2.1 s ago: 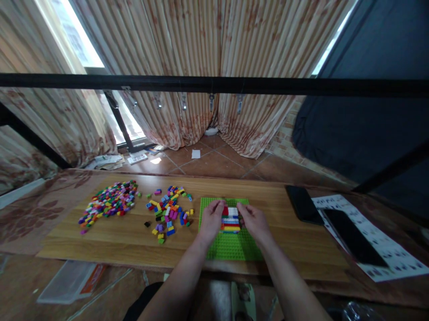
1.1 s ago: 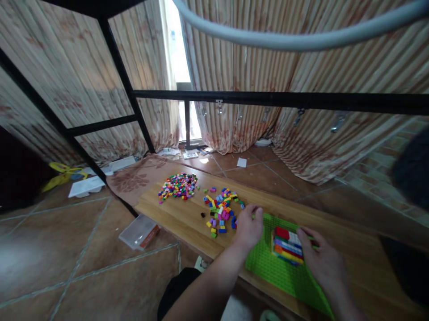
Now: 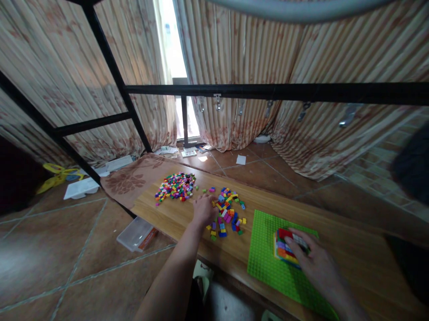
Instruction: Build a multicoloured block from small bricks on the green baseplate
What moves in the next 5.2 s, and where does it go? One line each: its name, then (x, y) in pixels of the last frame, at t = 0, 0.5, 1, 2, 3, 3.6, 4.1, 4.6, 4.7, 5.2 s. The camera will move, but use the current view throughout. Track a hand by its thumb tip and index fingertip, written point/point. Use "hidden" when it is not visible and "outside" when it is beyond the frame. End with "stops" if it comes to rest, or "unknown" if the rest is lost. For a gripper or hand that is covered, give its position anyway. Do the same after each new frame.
yellow brick: hidden hidden hidden (258, 222) (236, 211) (281, 251) (294, 248) (283, 245) stops
left hand: (214, 208)/(217, 199) (215, 208)/(220, 201) (220, 209)/(222, 200) (262, 227)/(265, 212) (240, 216)/(238, 202) (285, 254)/(285, 230) (272, 233)/(271, 227) (285, 241)/(280, 235) stops
right hand: (289, 239)/(287, 232) (289, 238)/(287, 232) (289, 237)/(287, 231) (259, 223)/(256, 222) (243, 229)/(240, 215) (281, 260)/(277, 245) (292, 254)/(294, 245) (280, 248)/(283, 240) (281, 249)/(282, 239) (294, 245)/(285, 244)

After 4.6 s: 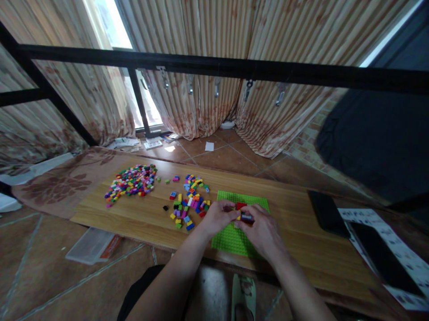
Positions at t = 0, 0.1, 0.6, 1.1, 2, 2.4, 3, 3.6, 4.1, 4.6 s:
left hand: (240, 214)/(238, 210) (241, 215)/(238, 212) (239, 214)/(239, 210) (239, 214)/(239, 208) (240, 214)/(238, 207) (239, 215)/(238, 207) (236, 212)/(238, 206) (183, 197)/(185, 192) (177, 199)/(179, 196) (230, 209)/(230, 205)
right hand: (238, 221)/(239, 213) (238, 221)/(239, 213) (246, 215)/(241, 216) (243, 216)/(238, 218) (243, 216)/(238, 218) (243, 216)/(237, 220) (248, 211)/(244, 208) (239, 213)/(238, 213) (241, 211)/(240, 209) (233, 219)/(234, 200)

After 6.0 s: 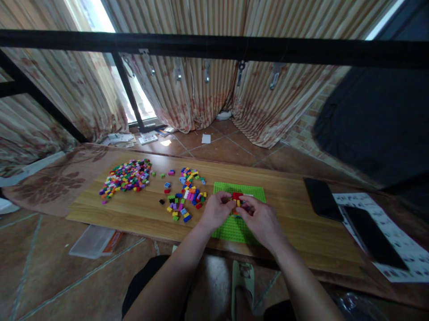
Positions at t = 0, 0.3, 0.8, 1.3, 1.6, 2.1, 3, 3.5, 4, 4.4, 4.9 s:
left hand: (235, 204)/(235, 201) (235, 203)/(235, 200) (235, 204)/(235, 201) (234, 202)/(234, 200) (236, 202)/(234, 200) (238, 205)/(234, 201) (241, 209)/(236, 205) (189, 195)/(194, 187) (185, 199)/(188, 194) (183, 193)/(183, 193) (171, 195)/(177, 188)
right hand: (239, 207)/(237, 198) (242, 206)/(238, 199) (241, 208)/(236, 200) (241, 210)/(234, 201) (240, 210)/(235, 199) (240, 211)/(235, 198) (248, 201)/(245, 196) (248, 199)/(246, 196) (247, 199)/(245, 195) (249, 198)/(246, 195) (254, 197)/(250, 193)

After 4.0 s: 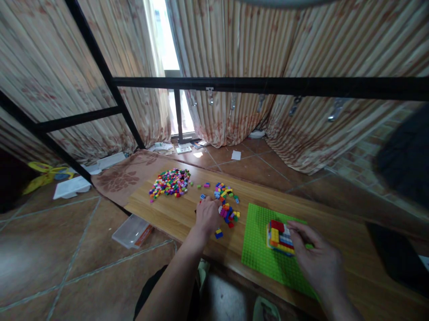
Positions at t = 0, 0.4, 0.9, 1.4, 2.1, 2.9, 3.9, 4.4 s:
white brick: (221, 209) (221, 209) (221, 209) (219, 213) (268, 226) (282, 232) stops
left hand: (219, 213)/(221, 209) (218, 207)/(217, 206) (207, 206)/(212, 200) (220, 217)/(218, 211) (274, 236)/(273, 224) (282, 235)/(283, 228) (263, 225)/(263, 219) (278, 234)/(267, 218)
right hand: (290, 231)/(287, 225) (294, 230)/(288, 224) (301, 230)/(294, 224) (293, 230)/(287, 224) (280, 237)/(276, 225) (283, 240)/(280, 228) (282, 241)/(279, 229) (280, 241)/(277, 227)

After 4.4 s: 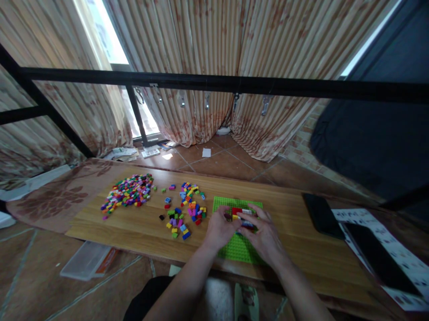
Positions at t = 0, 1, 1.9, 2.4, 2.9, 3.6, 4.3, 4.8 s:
left hand: (239, 221)/(231, 209) (237, 220)/(230, 211) (239, 217)/(233, 210) (239, 217)/(235, 214) (233, 214)/(234, 213) (225, 216)/(226, 212) (184, 215)/(188, 212) (187, 213)/(189, 211)
right hand: (241, 227)/(237, 215) (244, 226)/(245, 210) (242, 222)/(247, 209) (243, 222)/(247, 210) (238, 221)/(243, 207) (236, 222)/(244, 208) (246, 210)/(250, 205) (249, 210)/(251, 205)

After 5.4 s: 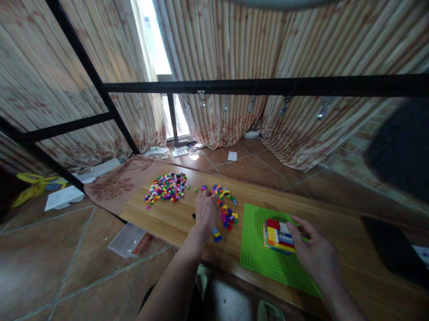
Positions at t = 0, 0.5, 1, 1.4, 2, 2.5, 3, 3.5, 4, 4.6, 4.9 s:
yellow brick: hidden hidden hidden hidden (281, 221) (281, 226) (280, 228) (280, 229) (307, 228) (292, 235) (292, 231)
left hand: (215, 202)/(220, 201) (221, 201)/(219, 197) (223, 201)/(220, 197) (233, 199)/(230, 198) (281, 225)/(281, 229) (280, 229)/(285, 237) (276, 231)/(279, 242) (279, 232)/(278, 244) (241, 207)/(241, 217) (218, 206)/(219, 204) (247, 207)/(250, 204)
right hand: (290, 224)/(289, 218) (293, 226)/(291, 221) (297, 227)/(293, 220) (298, 224)/(294, 219) (278, 229)/(278, 214) (281, 233)/(276, 220) (283, 237)/(271, 223) (283, 239)/(271, 223) (303, 233)/(304, 221) (290, 239)/(285, 224) (290, 236)/(288, 220)

